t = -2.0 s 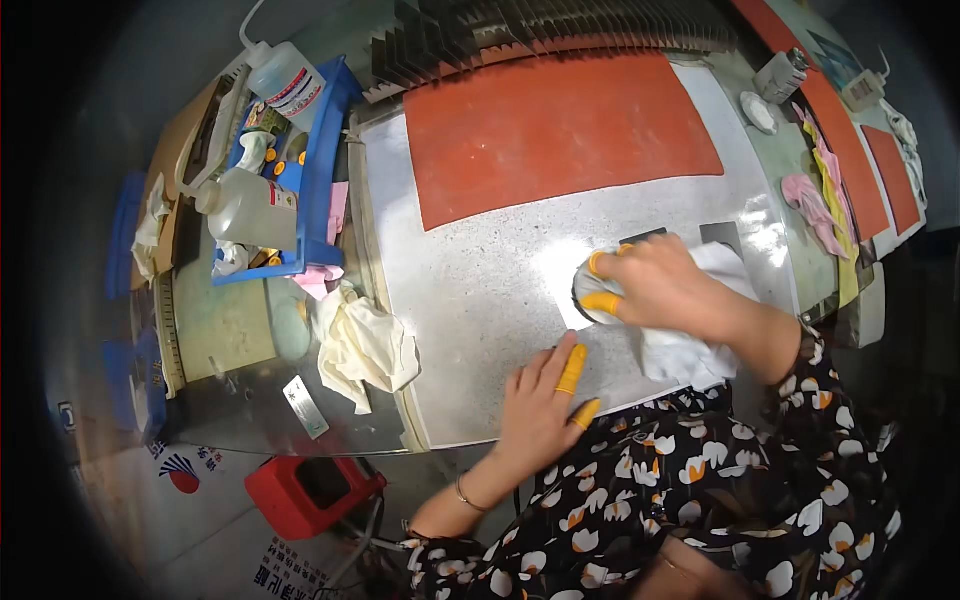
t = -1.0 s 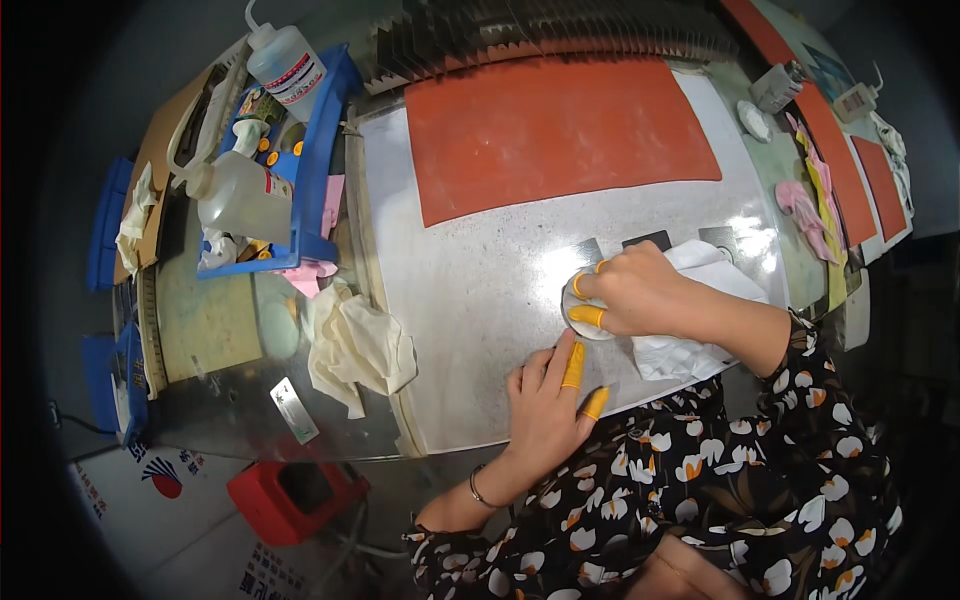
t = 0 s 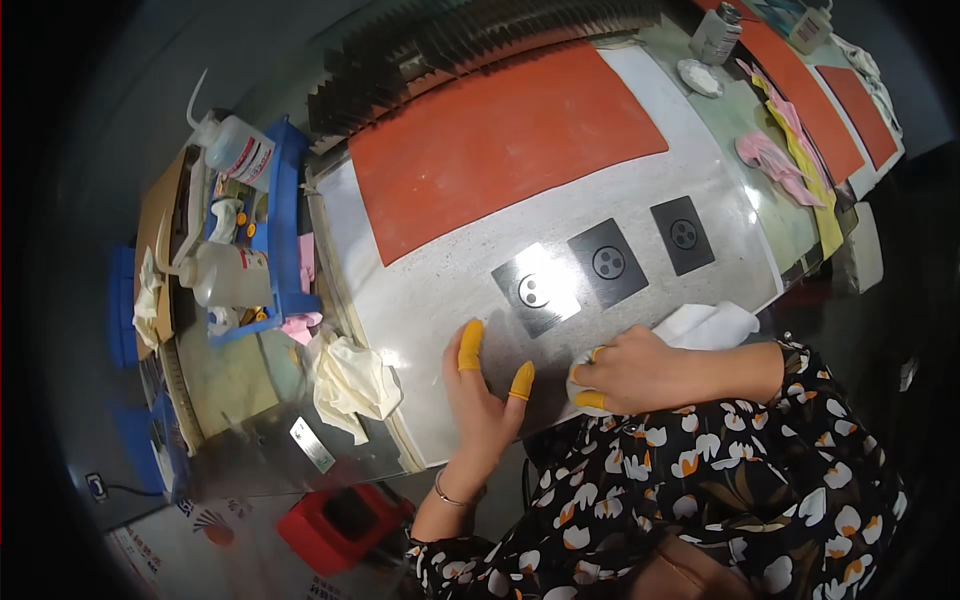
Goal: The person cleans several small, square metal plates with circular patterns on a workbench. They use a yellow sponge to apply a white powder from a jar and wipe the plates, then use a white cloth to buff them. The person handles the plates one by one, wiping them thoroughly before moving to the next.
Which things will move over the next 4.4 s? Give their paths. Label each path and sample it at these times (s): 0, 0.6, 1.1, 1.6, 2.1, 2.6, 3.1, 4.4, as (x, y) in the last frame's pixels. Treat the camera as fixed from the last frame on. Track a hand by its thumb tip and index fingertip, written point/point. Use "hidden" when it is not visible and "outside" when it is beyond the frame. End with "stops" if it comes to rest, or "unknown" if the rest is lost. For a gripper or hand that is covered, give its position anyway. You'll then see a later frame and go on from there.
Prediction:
white wiping cloth: (699, 330) (743, 317) (740, 313) (742, 307) (744, 316) (745, 317) (745, 310) (744, 317)
square metal plate with circle pattern: (535, 291) (526, 311) (403, 86) (401, 67) hidden hidden hidden hidden
square metal plate with circle pattern: (607, 262) (607, 262) (607, 262) (607, 262) (607, 262) (603, 266) (601, 268) (410, 67)
left hand: (531, 372)/(479, 328) (546, 345)/(505, 267) (410, 108)/(384, 66) (422, 86)/(407, 29) (582, 294)/(562, 187) (597, 329)/(572, 220) (600, 333)/(566, 223) (413, 100)/(395, 55)
right hand: (591, 394)/(591, 374) (736, 288)/(744, 279) (734, 295)/(742, 285) (737, 297)/(745, 293) (733, 306)/(742, 287) (733, 310)/(745, 292) (734, 318)/(744, 296) (740, 295)/(749, 286)

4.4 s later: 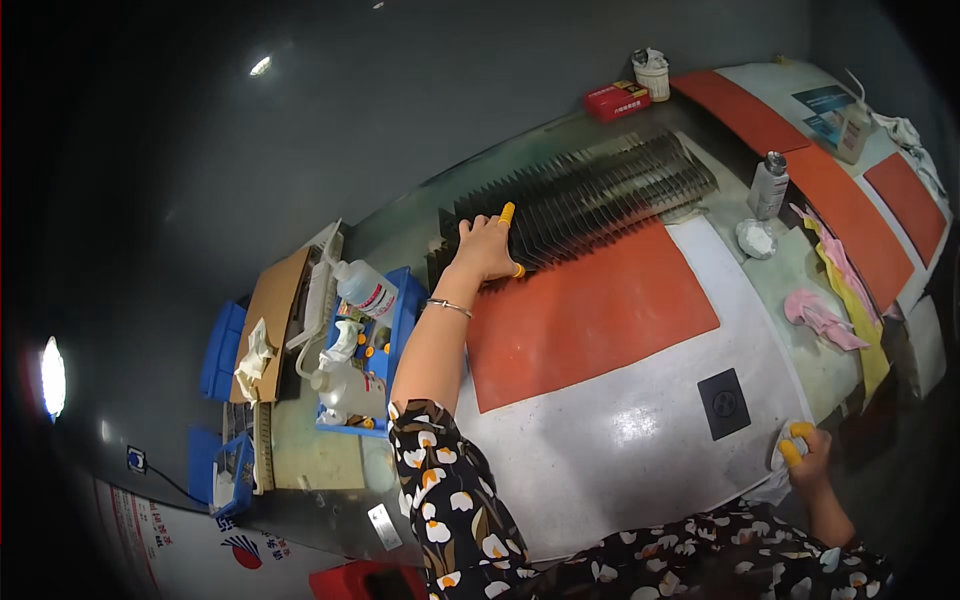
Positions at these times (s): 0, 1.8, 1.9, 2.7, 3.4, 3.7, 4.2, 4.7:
white wiping cloth: (780, 465) (784, 460) (784, 461) (779, 461) (778, 464) (776, 468) (698, 448) (728, 478)
square metal plate with circle pattern: (723, 403) (496, 243) (497, 242) (507, 236) (499, 252) (639, 430) (637, 441) (637, 441)
left hand: (514, 271)/(499, 226) (504, 272)/(485, 218) (505, 271)/(487, 218) (514, 264)/(497, 210) (525, 286)/(499, 219) (628, 472)/(609, 395) (642, 524)/(636, 481) (619, 502)/(603, 460)
right hand: (778, 446)/(789, 436) (781, 449)/(792, 436) (781, 449)/(793, 436) (773, 452)/(783, 445) (774, 452)/(784, 450) (766, 446)/(776, 433) (622, 411)/(638, 390) (644, 486)/(662, 467)

